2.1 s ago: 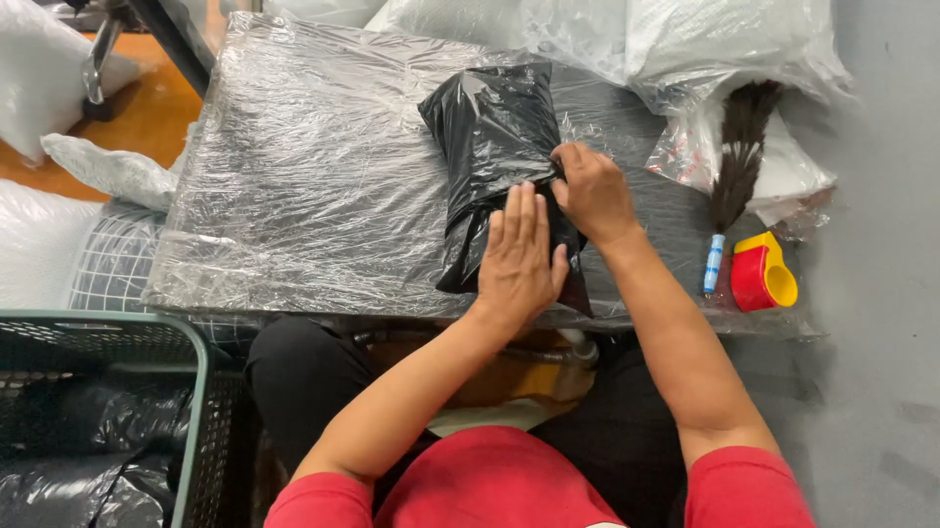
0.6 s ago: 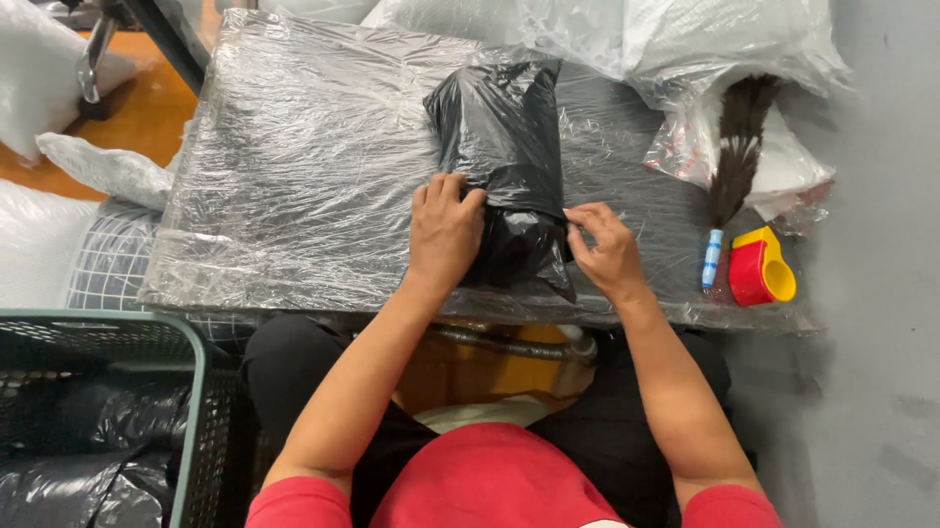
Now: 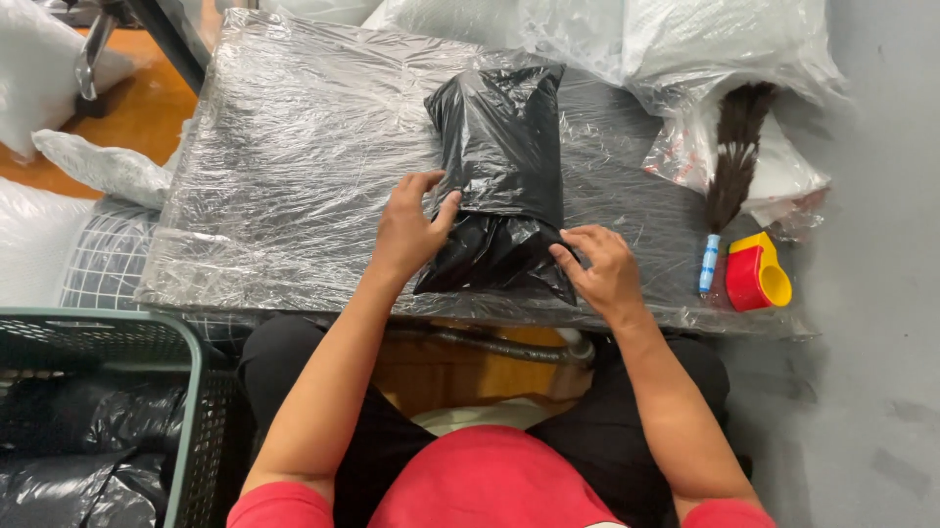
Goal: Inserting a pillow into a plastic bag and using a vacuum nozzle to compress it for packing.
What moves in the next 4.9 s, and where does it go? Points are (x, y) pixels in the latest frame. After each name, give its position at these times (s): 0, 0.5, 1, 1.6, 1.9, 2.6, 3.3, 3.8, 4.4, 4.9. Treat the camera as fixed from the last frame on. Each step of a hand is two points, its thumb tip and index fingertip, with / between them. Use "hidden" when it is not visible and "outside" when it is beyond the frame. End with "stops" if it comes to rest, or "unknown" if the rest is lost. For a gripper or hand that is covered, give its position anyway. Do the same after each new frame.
black plastic-wrapped package: (501, 179) (503, 184) (505, 183) (498, 196) (494, 198) (468, 197) (456, 185) (460, 179) (459, 178) (468, 167)
feather duster with blue handle: (733, 173) (733, 173) (733, 173) (733, 173) (733, 173) (733, 173) (740, 175) (731, 176) (644, 168) (512, 239)
left hand: (457, 197)/(442, 176) (443, 190)/(434, 206) (453, 202)/(462, 212) (463, 243)/(460, 241) (479, 228)/(466, 227) (449, 175)/(409, 147) (430, 189)/(403, 209) (425, 198)/(415, 200) (433, 201)/(419, 211) (442, 208)/(428, 214)
right hand: (552, 249)/(560, 239) (598, 208)/(579, 200) (571, 213)/(543, 210) (580, 226)/(552, 223) (574, 234)/(544, 228) (509, 289)/(508, 262) (690, 245)/(728, 245) (719, 227)/(708, 234) (656, 243)/(665, 232) (595, 307)/(595, 288)

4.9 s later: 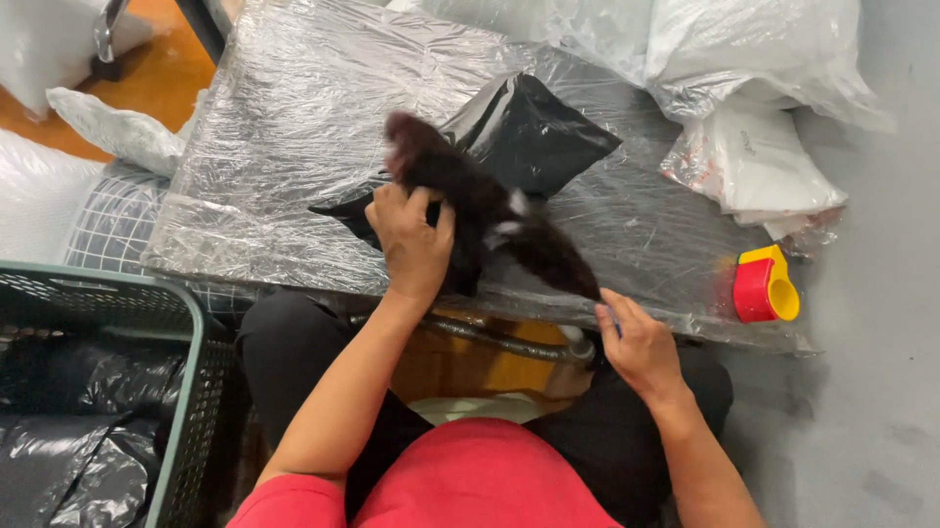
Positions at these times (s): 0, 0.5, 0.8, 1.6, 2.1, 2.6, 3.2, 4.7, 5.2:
black plastic-wrapped package: (482, 158) (457, 184) (466, 189) (436, 153) (436, 150) (464, 182) (461, 180) (529, 271) (539, 246)
feather duster with blue handle: (521, 235) (603, 182) (659, 154) (487, 193) (616, 169) (650, 195) (612, 203) (605, 215) (680, 206)
left hand: (452, 199)/(438, 203) (461, 254)/(422, 227) (506, 302)/(451, 266) (384, 150)/(359, 154) (414, 186)/(386, 173) (454, 236)/(404, 240) (402, 158)/(391, 178) (493, 349)/(484, 359) (486, 315)/(480, 320)
right hand: (599, 311)/(599, 292) (615, 284)/(620, 279) (633, 251)/(635, 248) (545, 285)/(549, 268) (610, 262)/(617, 252) (635, 312)/(640, 302) (618, 318)/(618, 311) (687, 338)/(690, 309) (699, 280)/(709, 263)

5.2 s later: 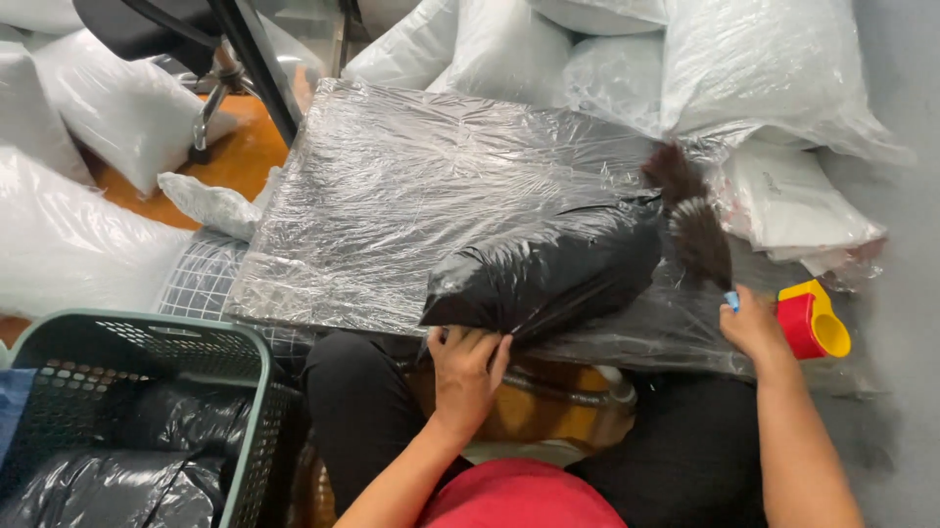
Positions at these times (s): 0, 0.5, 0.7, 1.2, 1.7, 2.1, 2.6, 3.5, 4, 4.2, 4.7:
black plastic-wrapped package: (546, 271) (530, 260) (522, 254) (466, 243) (262, 286) (116, 389) (160, 392) (153, 399) stops
white pillow in clear bag: (761, 62) (761, 62) (761, 62) (761, 62) (761, 62) (761, 62) (761, 62) (761, 62) (761, 62) (761, 62) (733, 31)
left hand: (506, 339)/(500, 344) (478, 299)/(476, 314) (462, 284)/(462, 296) (363, 250)/(373, 267) (98, 306)/(118, 322) outside (102, 384)/(91, 393) (515, 292)/(512, 267) (528, 306)/(514, 284) (543, 306)/(529, 282) (548, 298)/(531, 281)
right hand: (727, 306)/(737, 289) (645, 271)/(660, 262) (622, 244)/(619, 246) (591, 248)/(570, 241) (608, 241)/(588, 251) (590, 251)/(570, 266) (593, 275)/(583, 278) (565, 297)/(563, 293) (701, 171)/(699, 173) (712, 139)/(714, 137) (732, 51)/(719, 50)

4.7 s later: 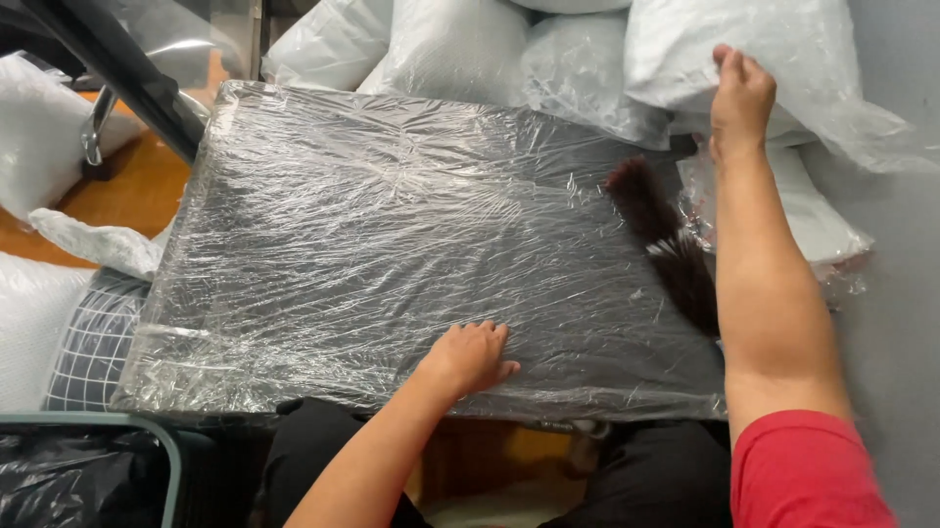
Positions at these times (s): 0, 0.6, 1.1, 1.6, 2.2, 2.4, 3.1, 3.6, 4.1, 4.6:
feather duster with blue handle: (679, 267) (679, 267) (679, 267) (692, 268) (720, 232) (686, 148) (540, 172) (665, 129) (399, 340) (388, 273)
white pillow in clear bag: (742, 51) (526, 245) (486, 221) (481, 248) (492, 246) (471, 234) stops
left hand: (512, 365)/(492, 341) (367, 232)/(363, 241) (442, 276)/(392, 244) (467, 331)/(402, 257) (470, 333)/(392, 265) (462, 331)/(394, 266) (457, 338)/(388, 274) (522, 397)/(500, 313) (541, 411)/(565, 373) (532, 408)/(562, 376)
right hand: (731, 56)/(714, 51) (492, 527)/(457, 500) (566, 320)/(589, 296) (715, 326)/(749, 311) (724, 303)/(755, 291) (686, 289)/(703, 256) (635, 307)/(634, 277) (692, 265)/(711, 238) (574, 346)/(548, 309) (542, 258)/(529, 237)

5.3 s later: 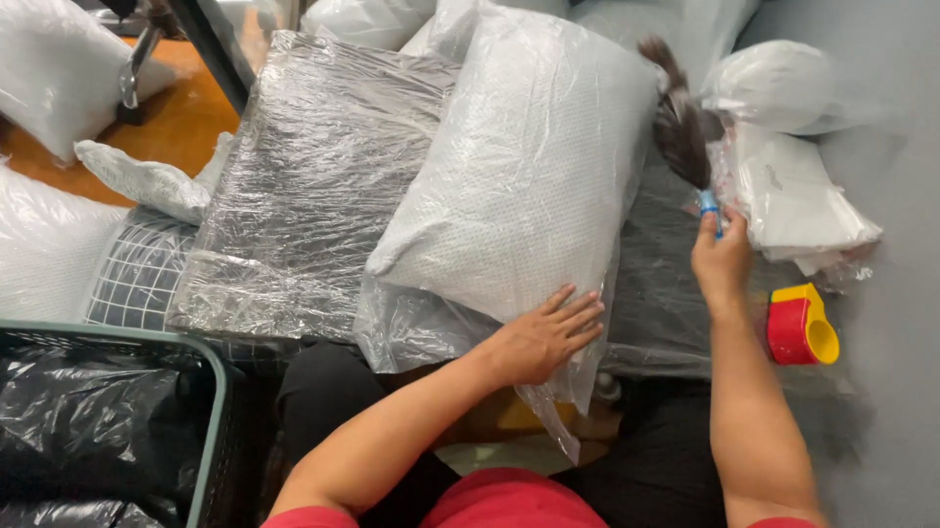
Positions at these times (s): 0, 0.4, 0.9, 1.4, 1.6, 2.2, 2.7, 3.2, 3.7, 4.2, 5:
feather duster with blue handle: (684, 135) (562, 224) (512, 412) (517, 253) (692, 221) (763, 163) (762, 259) (762, 259) (728, 237) (752, 208) (641, 264)
white pillow in clear bag: (521, 169) (521, 169) (521, 169) (521, 169) (540, 178) (539, 180) (534, 179) (576, 159) (535, 223) (529, 218) (526, 225)
left hand: (561, 354)/(598, 324) (437, 202)/(437, 176) (331, 171)/(341, 168) (419, 194)/(403, 177) (445, 213)/(406, 200) (463, 229)/(407, 206) (465, 225)/(403, 216) (516, 259)/(499, 276) (500, 442)/(491, 388) (427, 425)/(469, 439) (452, 460)/(469, 472)
right hand: (712, 216)/(727, 210) (610, 359)/(616, 352) (617, 424)/(626, 413) (611, 338)/(611, 343) (689, 271)/(658, 289) (735, 256)/(718, 263) (615, 248)/(576, 259) (535, 225)/(533, 198) (693, 284)/(725, 274) (750, 266)/(746, 282) (689, 393)/(700, 386)

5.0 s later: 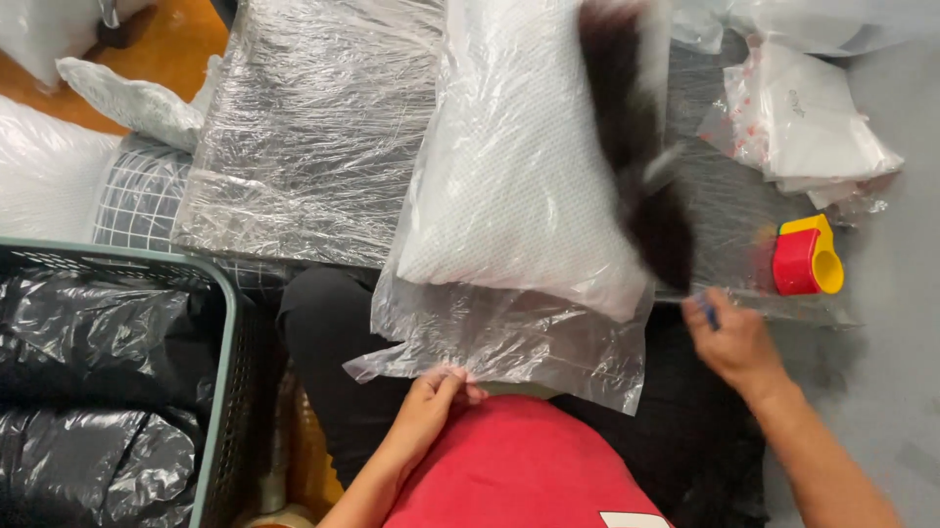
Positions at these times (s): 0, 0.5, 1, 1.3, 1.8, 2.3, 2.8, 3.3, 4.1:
feather duster with blue handle: (649, 176) (511, 267) (485, 155) (551, 35) (724, 59) (719, 106) (732, 161) (675, 100) (781, 111)
left hand: (458, 373)/(474, 385) (480, 406)/(475, 435) (482, 258)/(422, 220) (479, 267)/(420, 223) stops
right hand: (691, 310)/(702, 305) (633, 312)/(642, 291) (627, 219)/(620, 186) (660, 87)/(663, 66) (737, 105)/(746, 113) (710, 217)/(699, 227) (710, 293)/(717, 270) (686, 229)/(701, 197) (746, 187)/(764, 168)

